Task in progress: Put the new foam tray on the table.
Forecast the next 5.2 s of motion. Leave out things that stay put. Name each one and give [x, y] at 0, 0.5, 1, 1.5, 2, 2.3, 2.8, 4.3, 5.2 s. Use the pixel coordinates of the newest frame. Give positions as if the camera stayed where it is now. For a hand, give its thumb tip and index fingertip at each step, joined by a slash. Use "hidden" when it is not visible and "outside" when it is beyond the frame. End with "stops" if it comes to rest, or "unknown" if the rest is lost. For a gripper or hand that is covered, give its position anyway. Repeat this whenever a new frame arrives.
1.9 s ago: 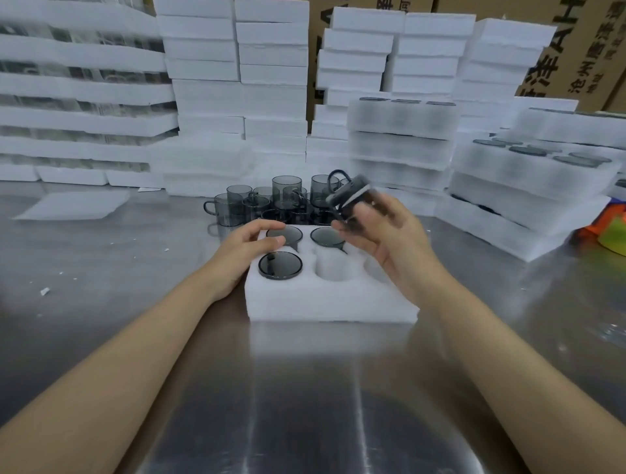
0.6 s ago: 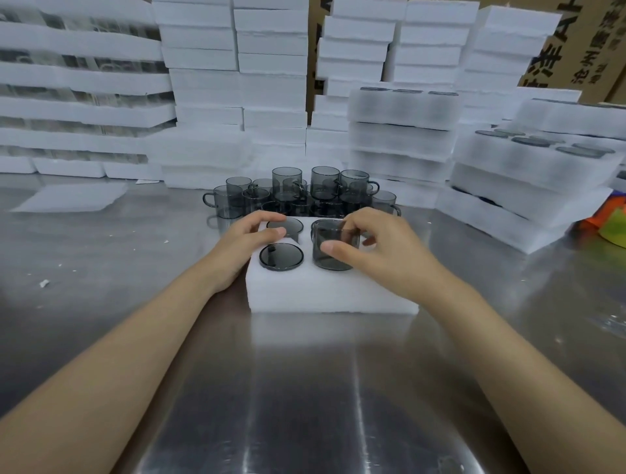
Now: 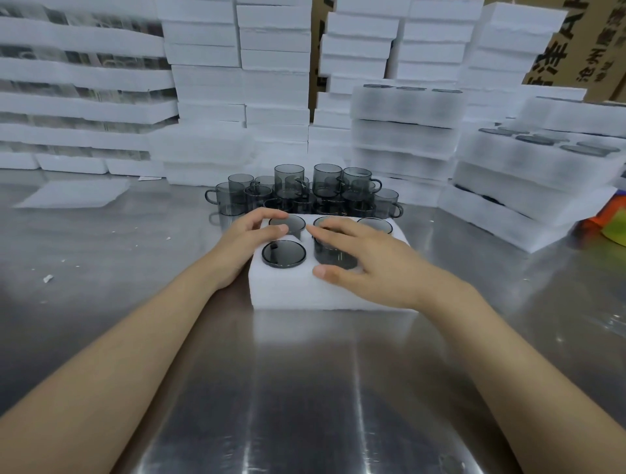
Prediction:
smoky glass mug: [386, 202] [386, 202] [386, 202] [385, 202] [435, 215] [422, 198] [384, 196] [403, 217] [383, 247]
right hand: [315, 264]/[305, 222] [324, 265]/[310, 253] [405, 221]/[400, 208] [394, 212]/[389, 199] [433, 215]/[445, 208] [411, 204]/[407, 207] [375, 218]/[382, 189] [384, 216]/[389, 180] [359, 246]/[346, 225]

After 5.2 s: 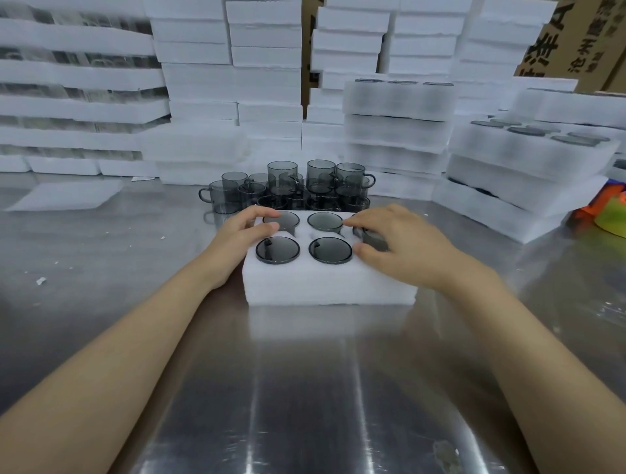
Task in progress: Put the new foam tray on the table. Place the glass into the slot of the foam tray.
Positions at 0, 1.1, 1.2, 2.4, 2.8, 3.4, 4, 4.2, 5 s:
white foam tray: [330, 262] [377, 280] [404, 274] [443, 216] [448, 220] stops
white foam tray: [195, 142] [195, 142] [195, 142] [195, 142] [195, 142] [195, 142] [163, 121] [154, 123] [338, 207]
smoky glass mug: [331, 250] [378, 267] [405, 258] hidden [436, 206] stops
smoky glass mug: [374, 239] hidden hidden [488, 221] [476, 218] stops
smoky glass mug: hidden [322, 213] [322, 213] [322, 213] [322, 213] [322, 213] [322, 216] [327, 216] [498, 133]
left hand: [277, 225]/[284, 215] [277, 223]/[290, 215] [277, 223]/[290, 215] [286, 237]/[293, 218] [206, 209]/[208, 198] [181, 175]/[165, 123] [191, 161]/[180, 132] [191, 177]/[172, 142] [349, 233]/[364, 218]
right hand: [352, 241]/[340, 220] [376, 318]/[397, 282] [408, 310]/[430, 278] [423, 221]/[429, 205] [314, 247]/[310, 259] [310, 250]/[301, 258] [322, 224]/[317, 198] [319, 226]/[325, 212] [470, 137]/[526, 121]

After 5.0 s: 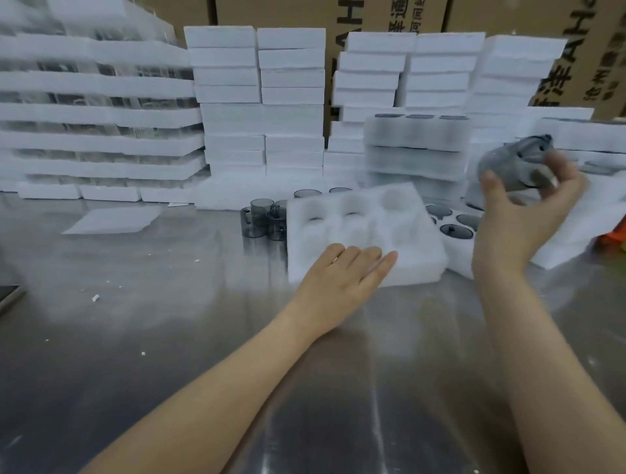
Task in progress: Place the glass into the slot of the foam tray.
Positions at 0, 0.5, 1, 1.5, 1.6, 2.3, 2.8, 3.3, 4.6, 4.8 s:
white foam tray: [364, 235] [365, 257] [391, 284] stops
smoky glass mug: [514, 166] [357, 227] [360, 224] [357, 238] [347, 258] [345, 269] [343, 279] [343, 280] [347, 275] [347, 275]
smoky glass mug: [308, 193] [308, 193] [308, 193] [308, 193] [308, 193] [308, 193] [308, 193] [311, 204] [354, 233] [353, 231]
left hand: [374, 258]/[388, 244] [303, 239]/[301, 222] [330, 266]/[332, 253] [326, 263]/[329, 263] [320, 258]/[328, 262] [314, 251]/[322, 253] [291, 249]/[286, 218] [294, 212]/[302, 192] [341, 242]/[327, 201] [339, 241]/[329, 208]
right hand: [487, 171]/[539, 156] [354, 248]/[358, 205] [342, 238]/[367, 202] [344, 231]/[366, 246] [331, 252]/[359, 264] [327, 273]/[312, 240] [329, 327]/[313, 255] [329, 323]/[314, 251] [352, 252]/[356, 206] [352, 251]/[357, 205]

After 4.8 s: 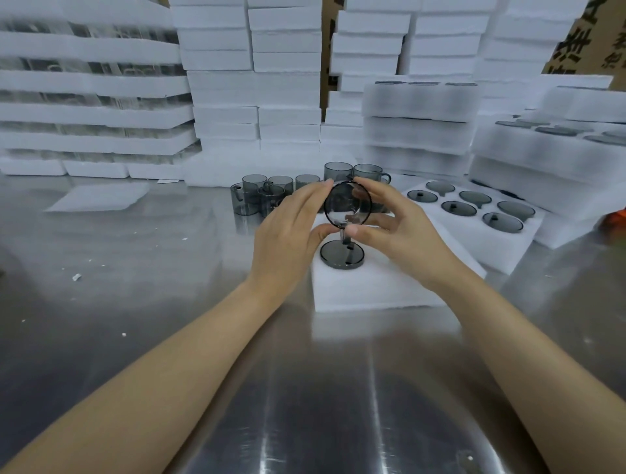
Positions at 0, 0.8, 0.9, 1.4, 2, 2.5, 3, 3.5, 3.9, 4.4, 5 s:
white foam tray: [387, 265] [387, 265] [387, 265] [387, 265] [387, 265] [386, 267] [370, 277] stops
smoky glass mug: [341, 254] [341, 254] [341, 254] [341, 254] [341, 254] [340, 259] [325, 270] stops
smoky glass mug: [346, 204] [335, 214] [335, 216] [334, 217] [330, 226] [313, 237] stops
smoky glass mug: [288, 211] [288, 211] [288, 211] [288, 211] [288, 218] [289, 222] [283, 177] [335, 204] [339, 205] [365, 186] [358, 224]
left hand: [333, 217]/[322, 181] [312, 209]/[319, 194] [322, 213]/[320, 195] [326, 225]/[321, 197] [303, 214]/[319, 219] [280, 220]/[288, 207] [284, 194]/[290, 188] [331, 225]/[333, 211] [316, 211]/[313, 186] [310, 206]/[317, 193] [302, 203]/[313, 193]
right hand: [346, 228]/[352, 178] [344, 240]/[350, 189] [345, 239]/[349, 192] [344, 239]/[343, 200] [333, 238]/[335, 222] [332, 249]/[328, 230] [354, 216]/[350, 182] [357, 215]/[351, 196] [349, 219]/[369, 160] [358, 201]/[352, 231] [367, 210]/[353, 201]

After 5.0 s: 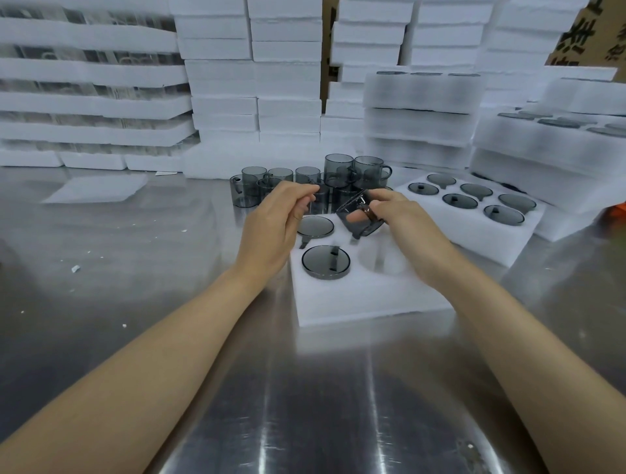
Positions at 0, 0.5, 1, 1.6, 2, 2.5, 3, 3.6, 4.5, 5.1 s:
white foam tray: [372, 269] [372, 269] [372, 269] [372, 269] [372, 269] [372, 269] [372, 269] [372, 269] [374, 270] [337, 259]
smoky glass mug: [272, 192] [272, 192] [272, 192] [272, 192] [272, 192] [274, 193] [258, 178] [337, 198] [400, 179] [382, 199]
left hand: [303, 194]/[314, 184] [301, 195]/[313, 184] [293, 193]/[307, 183] [259, 190]/[272, 186] [256, 215]/[247, 192] [274, 197]/[264, 190] [268, 193]/[262, 186] [320, 215]/[310, 179] [314, 222]/[321, 213] [270, 217]/[271, 188]
right hand: [368, 202]/[354, 193] [354, 213]/[346, 228] [380, 224]/[362, 209] [379, 229]/[349, 197] [340, 233]/[332, 231] [344, 231]/[339, 232] [361, 219]/[348, 206] [346, 224]/[349, 177] [415, 172]/[390, 190] [374, 211]/[389, 178]

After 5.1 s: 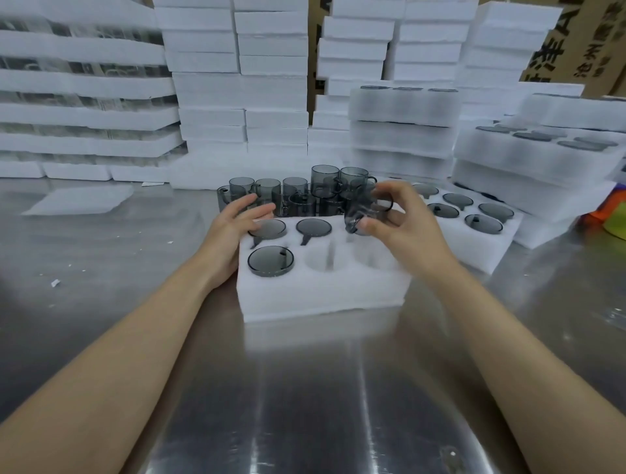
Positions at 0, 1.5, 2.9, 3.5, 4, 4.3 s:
smoky glass mug: [365, 210] [353, 228] [358, 231] stops
smoky glass mug: [230, 198] [230, 198] [295, 182] [332, 215] [324, 248] [324, 249]
left hand: [257, 227]/[257, 199] [226, 218]/[228, 208] [301, 212]/[250, 125] [317, 236]/[323, 182] [311, 249]/[326, 233] [327, 248]/[329, 218]
right hand: [359, 221]/[372, 190] [339, 241]/[336, 219] [354, 225]/[351, 172] [335, 239]/[342, 193] [325, 255]/[320, 227] [322, 261]/[317, 216]

